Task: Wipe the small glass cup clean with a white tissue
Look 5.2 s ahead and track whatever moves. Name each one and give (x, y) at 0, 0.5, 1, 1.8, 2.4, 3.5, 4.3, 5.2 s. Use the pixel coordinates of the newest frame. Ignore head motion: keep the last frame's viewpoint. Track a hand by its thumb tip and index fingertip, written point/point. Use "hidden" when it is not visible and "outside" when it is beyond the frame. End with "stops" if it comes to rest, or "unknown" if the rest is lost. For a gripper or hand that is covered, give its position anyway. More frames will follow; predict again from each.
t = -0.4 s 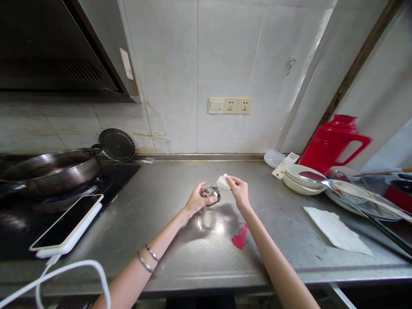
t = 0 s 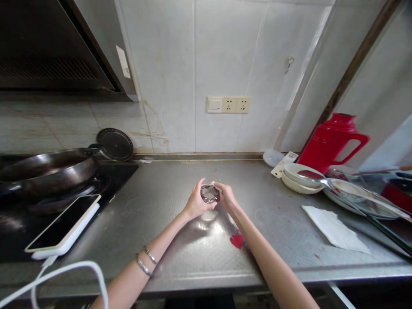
left hand: (215, 204)/(205, 179) (216, 205)/(203, 179) (218, 204)/(203, 181) (218, 203)/(210, 186) (218, 205)/(212, 186) (218, 202)/(207, 182) (211, 196)/(199, 180) (211, 196)/(199, 181)
right hand: (215, 183)/(209, 185) (215, 183)/(206, 182) (217, 184)/(210, 181) (218, 183)/(210, 183) (222, 179)/(213, 182) (224, 178)/(212, 181) (215, 182)/(207, 182) (214, 183)/(206, 181)

